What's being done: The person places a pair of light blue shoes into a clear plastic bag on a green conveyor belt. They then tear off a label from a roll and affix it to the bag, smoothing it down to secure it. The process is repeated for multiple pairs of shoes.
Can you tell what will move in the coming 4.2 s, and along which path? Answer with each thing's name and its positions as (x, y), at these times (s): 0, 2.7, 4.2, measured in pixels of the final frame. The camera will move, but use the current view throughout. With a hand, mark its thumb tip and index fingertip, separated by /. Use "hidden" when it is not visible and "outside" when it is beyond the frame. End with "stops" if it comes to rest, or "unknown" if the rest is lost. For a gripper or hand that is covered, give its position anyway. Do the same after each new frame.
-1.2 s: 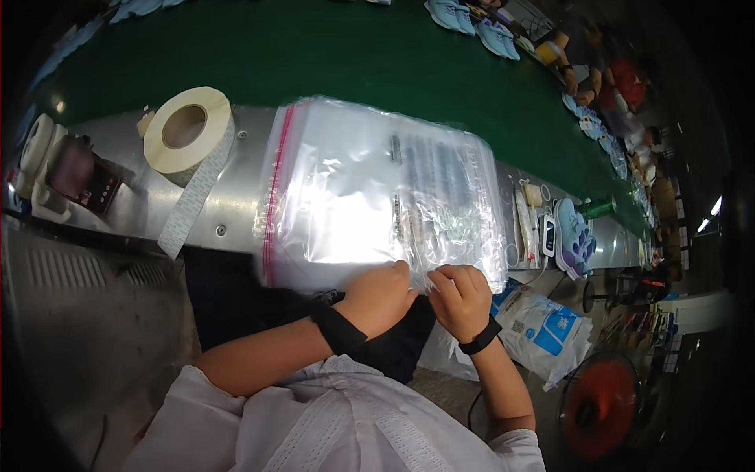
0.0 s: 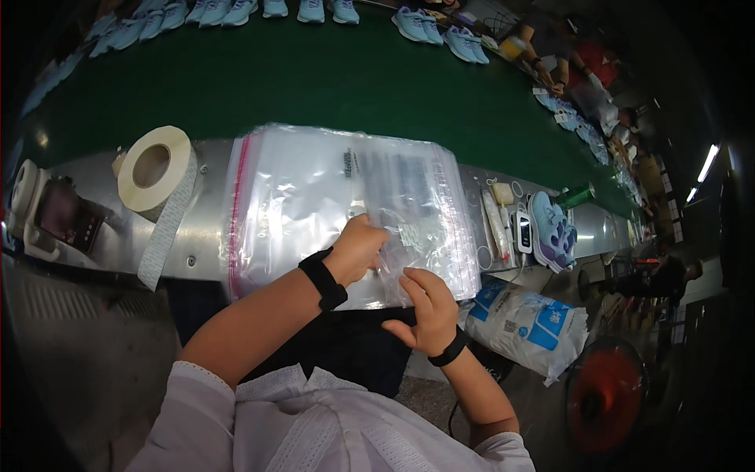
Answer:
roll of labels: (156, 172) (177, 168) (151, 176)
left hand: (389, 234)/(392, 225) (185, 321)/(182, 314) (228, 326)/(224, 306)
right hand: (393, 307)/(401, 281) (264, 332)/(254, 306) (239, 313)/(239, 316)

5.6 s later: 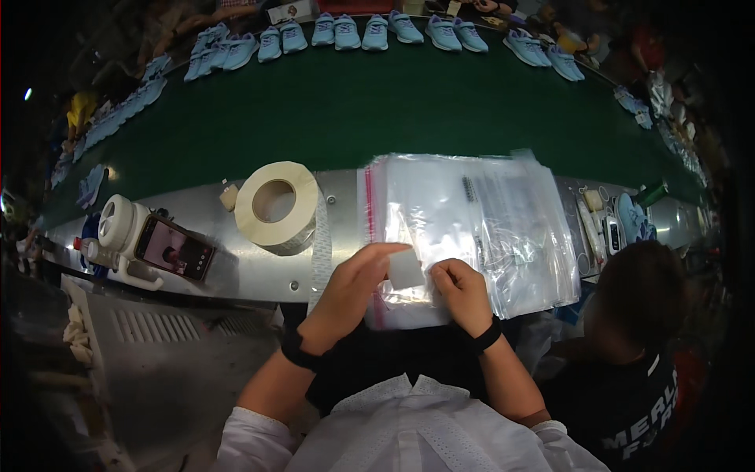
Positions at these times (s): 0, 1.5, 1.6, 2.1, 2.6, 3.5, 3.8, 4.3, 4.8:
stack of clear plastic bags: (466, 236) (470, 235) (475, 235) (473, 228) (491, 234) (461, 235) (460, 237) (449, 232) (449, 232)
left hand: (383, 256)/(404, 251) (427, 238)/(420, 224) (441, 233)/(432, 214) (547, 212)/(526, 199) (513, 250)/(512, 234) (506, 268)/(511, 256) (507, 268)/(514, 253) (510, 280)/(518, 248) (515, 286)/(521, 243)
right hand: (439, 272)/(435, 274) (522, 277)/(535, 249) (526, 276)/(540, 250) (563, 251)/(563, 247) (533, 286)/(541, 272) (519, 306)/(514, 302) (519, 317)/(521, 315) (516, 309)/(518, 303) (538, 312)/(525, 323)

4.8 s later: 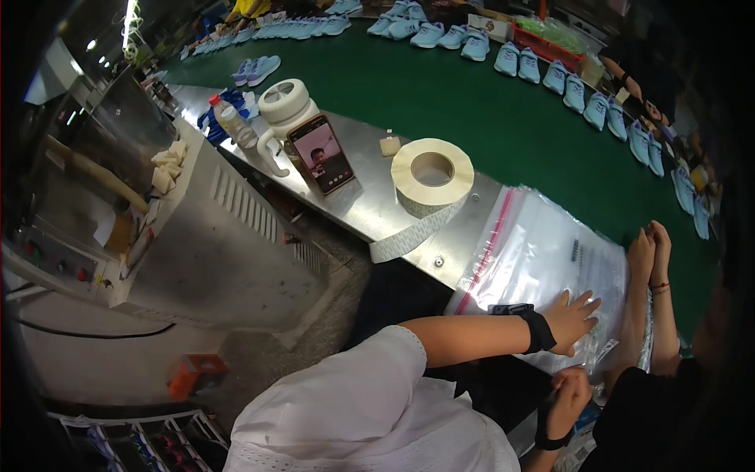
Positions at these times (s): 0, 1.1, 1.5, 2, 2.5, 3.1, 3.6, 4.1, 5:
left hand: (566, 353)/(591, 320) (521, 325)/(532, 300) (559, 359)/(579, 330) (551, 364)/(567, 338) (553, 369)/(567, 341) (425, 261)/(415, 227) (452, 279)/(453, 281) (434, 293)/(436, 260) (450, 298)/(448, 295)
right hand: (579, 375)/(562, 383) (596, 347)/(618, 338) (593, 350)/(614, 341) (595, 348)/(618, 335) (602, 346)/(616, 336) (578, 354)/(590, 339) (458, 307)/(455, 312) (460, 333)/(461, 339) (451, 314)/(457, 316)

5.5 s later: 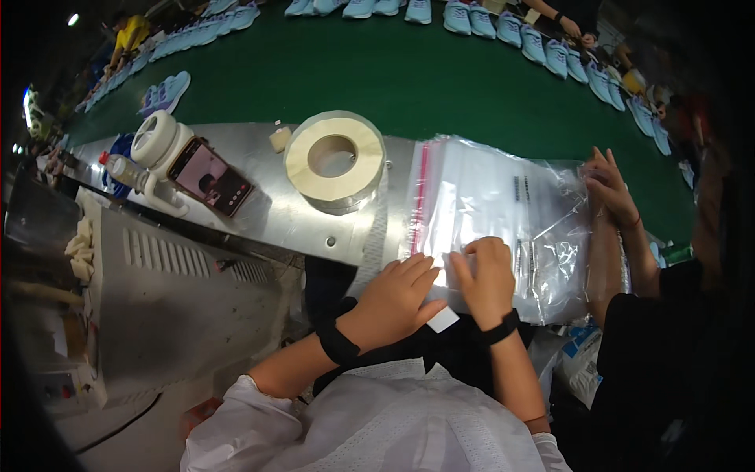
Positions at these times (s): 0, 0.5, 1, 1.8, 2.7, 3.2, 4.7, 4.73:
roll of labels: (334, 162) (334, 162) (334, 162) (334, 162) (334, 162) (343, 162) stops
small white label: (442, 319) (403, 312) hidden hidden hidden hidden hidden hidden
left hand: (436, 302)/(441, 272) (441, 253)/(440, 249) (503, 239)/(495, 254) (439, 268)/(432, 243) (460, 330)/(469, 308) (333, 291)/(322, 278) (381, 303)/(375, 287) (385, 309)/(380, 294)
right hand: (456, 260)/(471, 255) (495, 253)/(489, 259) (507, 264)/(505, 253) (548, 246)/(538, 245) (565, 280)/(585, 261) (480, 299)/(480, 280) (394, 315)/(394, 312) (393, 313)/(394, 310)

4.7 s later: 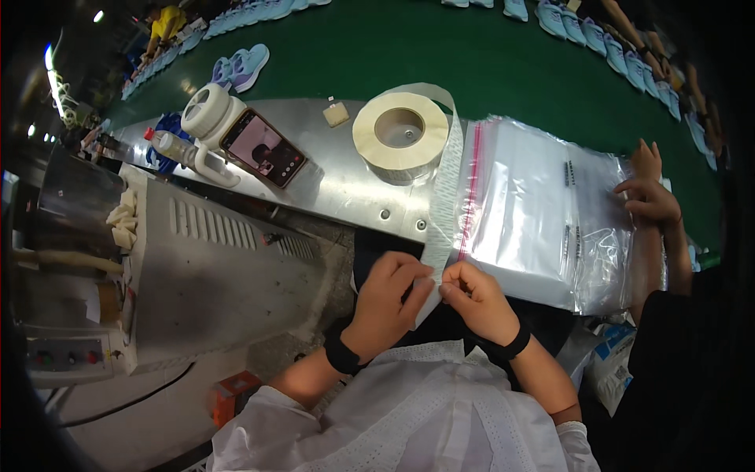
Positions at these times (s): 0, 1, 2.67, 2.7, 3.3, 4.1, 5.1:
small white label: (433, 274) (479, 293) hidden hidden hidden hidden hidden
left hand: (432, 284)/(428, 268) (476, 279)/(472, 252) (486, 278)/(501, 255) (499, 277)/(515, 253) (546, 289)/(559, 262) (397, 294)/(386, 290) (441, 266)/(439, 258)
right hand: (440, 289)/(441, 287) (510, 234)/(518, 234) (588, 234)/(576, 237) (605, 238)/(594, 239) (594, 282)/(609, 264) (461, 298)/(458, 289) (442, 273)/(447, 276)

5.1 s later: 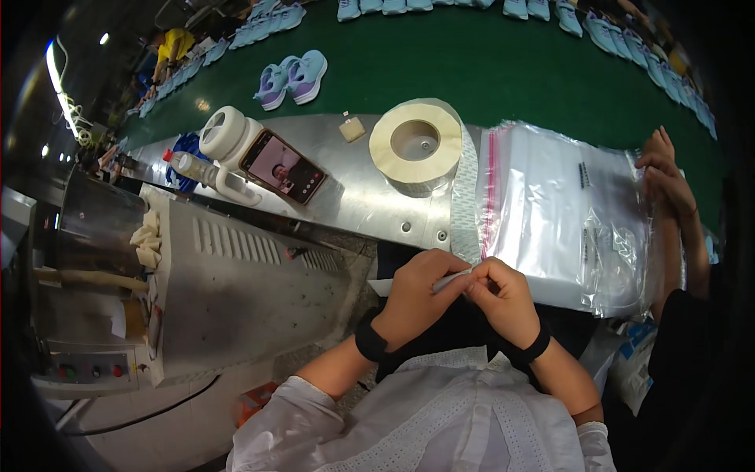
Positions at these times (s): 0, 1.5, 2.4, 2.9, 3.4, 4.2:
small white label: (454, 278) (531, 225) hidden hidden hidden hidden
small white label: hidden hidden hidden hidden (470, 275) (510, 289)
left hand: (464, 278)/(462, 269) (534, 207)/(541, 218) (402, 238)/(391, 214) (448, 254)/(452, 249) (460, 263)/(455, 237) (499, 285)/(500, 264)
right hand: (465, 284)/(470, 287) (581, 240)/(574, 244) (624, 251)/(621, 249) (579, 303)/(601, 279) (480, 280)/(480, 283) (519, 247)/(533, 249)

